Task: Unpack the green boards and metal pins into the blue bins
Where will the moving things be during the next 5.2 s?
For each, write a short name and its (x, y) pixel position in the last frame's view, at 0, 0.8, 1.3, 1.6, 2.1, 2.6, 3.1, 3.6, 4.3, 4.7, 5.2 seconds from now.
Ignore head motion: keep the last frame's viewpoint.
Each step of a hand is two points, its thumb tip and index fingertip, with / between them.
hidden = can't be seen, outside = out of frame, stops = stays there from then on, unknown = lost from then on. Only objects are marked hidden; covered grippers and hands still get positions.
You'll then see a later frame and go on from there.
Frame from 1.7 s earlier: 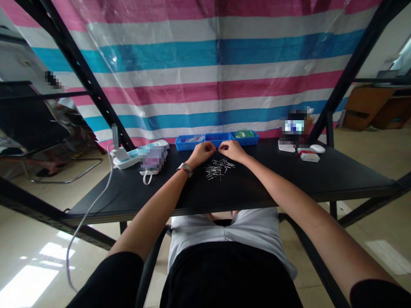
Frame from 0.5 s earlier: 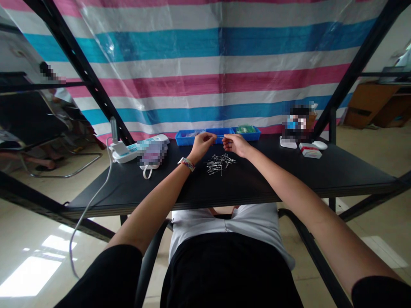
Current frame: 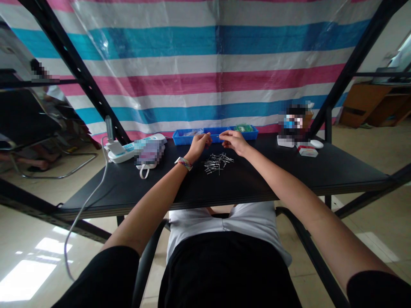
thin metal pin: (215, 136) (217, 136) (235, 126) (224, 129) hidden hidden hidden hidden hidden hidden hidden
thin metal pin: hidden hidden hidden hidden (212, 155) (215, 139) stops
left hand: (212, 132)/(210, 142) (216, 136)/(212, 139) (213, 154)/(213, 153) (213, 155)/(213, 154) (212, 157)/(211, 154) (214, 142)/(210, 133) (217, 140)/(211, 133) (211, 133)/(208, 142) (212, 138)/(210, 140) stops
right hand: (217, 137)/(221, 136) (220, 138)/(223, 137) (237, 127)/(236, 126) (225, 129)/(227, 131) (227, 132)/(229, 138) (218, 137)/(220, 144) (213, 137)/(217, 143) (213, 139)/(219, 138) (218, 135)/(221, 136) stops

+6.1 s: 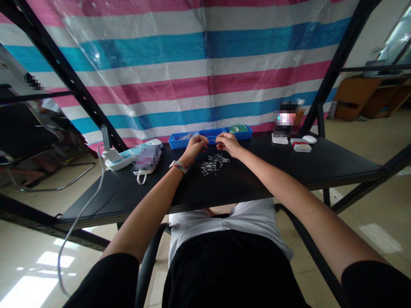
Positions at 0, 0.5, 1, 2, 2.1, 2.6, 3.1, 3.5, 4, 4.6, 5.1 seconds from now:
thin metal pin: (212, 139) (217, 136) (227, 130) hidden hidden hidden hidden hidden hidden hidden hidden
left hand: (209, 142)/(206, 142) (211, 148)/(210, 149) (211, 157)/(214, 155) (210, 145)/(209, 143) (209, 143)/(207, 141) (211, 141)/(207, 139) (212, 144)/(207, 137) (213, 144)/(207, 139) (206, 132)/(204, 143) (207, 140)/(205, 142) (209, 141)/(205, 143)
right hand: (215, 140)/(217, 138) (221, 135)/(223, 135) (229, 133)/(229, 132) (218, 138)/(218, 141) (215, 140)/(215, 143) (208, 147)/(209, 148) (209, 139)/(213, 144) (208, 141)/(213, 145) (212, 137)/(214, 137) (213, 138)/(217, 138) (214, 138)/(218, 139)

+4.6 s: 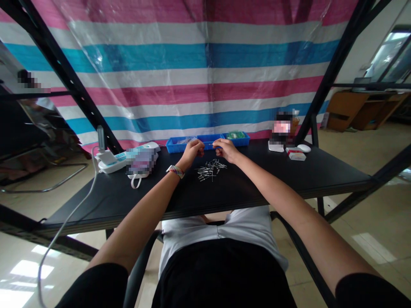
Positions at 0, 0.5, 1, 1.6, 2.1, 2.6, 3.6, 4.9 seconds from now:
thin metal pin: (208, 144) (210, 145) (209, 143) (210, 144) (217, 140) (220, 139) hidden hidden
left hand: (205, 146)/(202, 148) (206, 147)/(203, 148) (206, 144)/(204, 150) (208, 145)/(204, 147) (208, 161)/(206, 161) (204, 165)/(208, 163) (207, 151)/(206, 146) (208, 143)/(203, 146)
right hand: (211, 144)/(215, 144) (212, 144)/(216, 145) (213, 143)/(215, 143) (213, 143)/(216, 143) (219, 140)/(221, 140) (222, 142)/(219, 140) (209, 146)/(211, 150) (213, 144)/(214, 144)

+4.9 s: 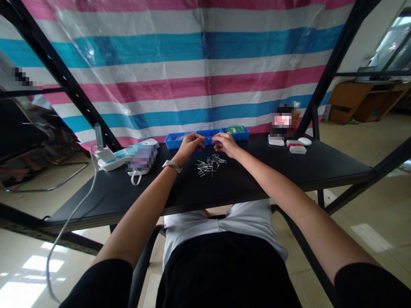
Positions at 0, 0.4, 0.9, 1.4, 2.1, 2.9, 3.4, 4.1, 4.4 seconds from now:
thin metal pin: (209, 138) (208, 139) (208, 139) (216, 134) hidden hidden hidden hidden hidden
thin metal pin: hidden hidden hidden hidden (202, 154) (207, 143) (203, 138) stops
left hand: (207, 137)/(202, 141) (206, 137)/(203, 143) (206, 139)/(201, 145) (202, 155)/(202, 154) (199, 158)/(199, 156) (207, 145)/(203, 140) (201, 135)/(198, 144) (205, 141)/(200, 143) (204, 142)/(201, 142)

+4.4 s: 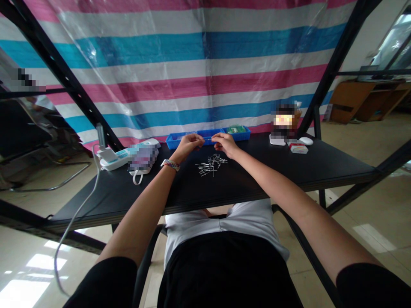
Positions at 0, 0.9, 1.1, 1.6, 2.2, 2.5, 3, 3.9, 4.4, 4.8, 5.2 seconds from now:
thin metal pin: (207, 139) (206, 140) (207, 140) (208, 139) (209, 140) (222, 129) (226, 126) hidden hidden hidden hidden
left hand: (205, 142)/(202, 142) (204, 137)/(201, 144) (206, 139)/(202, 145) (207, 141)/(203, 143) (207, 142)/(203, 141) (209, 147)/(209, 148) (211, 157)/(212, 157) (208, 142)/(205, 144) (208, 141)/(206, 142) (203, 135)/(201, 144) (204, 137)/(201, 143)
right hand: (211, 140)/(212, 139) (209, 138)/(212, 139) (210, 138)/(212, 138) (212, 138)/(214, 138) (211, 141)/(213, 139) (221, 128)/(223, 129) (229, 128)/(226, 128) (206, 138)/(212, 146) (211, 138)/(212, 143) (208, 140)/(211, 141) (207, 141)/(211, 141)

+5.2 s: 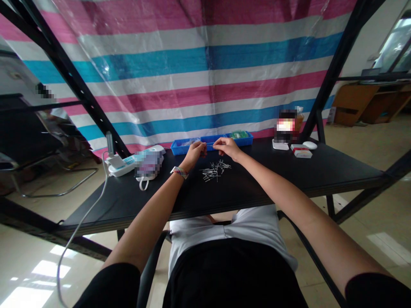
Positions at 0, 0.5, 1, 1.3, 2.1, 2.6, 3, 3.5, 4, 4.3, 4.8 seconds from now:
thin metal pin: (210, 145) (211, 145) (211, 145) (210, 144) (217, 141) (223, 137) hidden hidden hidden hidden hidden
thin metal pin: hidden hidden hidden hidden hidden hidden (210, 162) (210, 144) stops
left hand: (208, 143)/(205, 149) (209, 146)/(206, 148) (209, 146)/(206, 147) (208, 144)/(205, 149) (209, 152)/(209, 153) (208, 165)/(211, 164) (211, 165)/(210, 163) (208, 147)/(205, 148) (209, 149)/(206, 146) (211, 149)/(205, 146) (208, 143)/(202, 151)
right hand: (211, 147)/(215, 147) (213, 145)/(215, 146) (212, 145)/(214, 145) (211, 145)/(215, 145) (218, 142)/(220, 142) (227, 139)/(221, 140) (222, 145)/(218, 147) (217, 144)/(216, 149) (214, 145)/(215, 150) (212, 145)/(214, 150) (211, 148)/(212, 149)

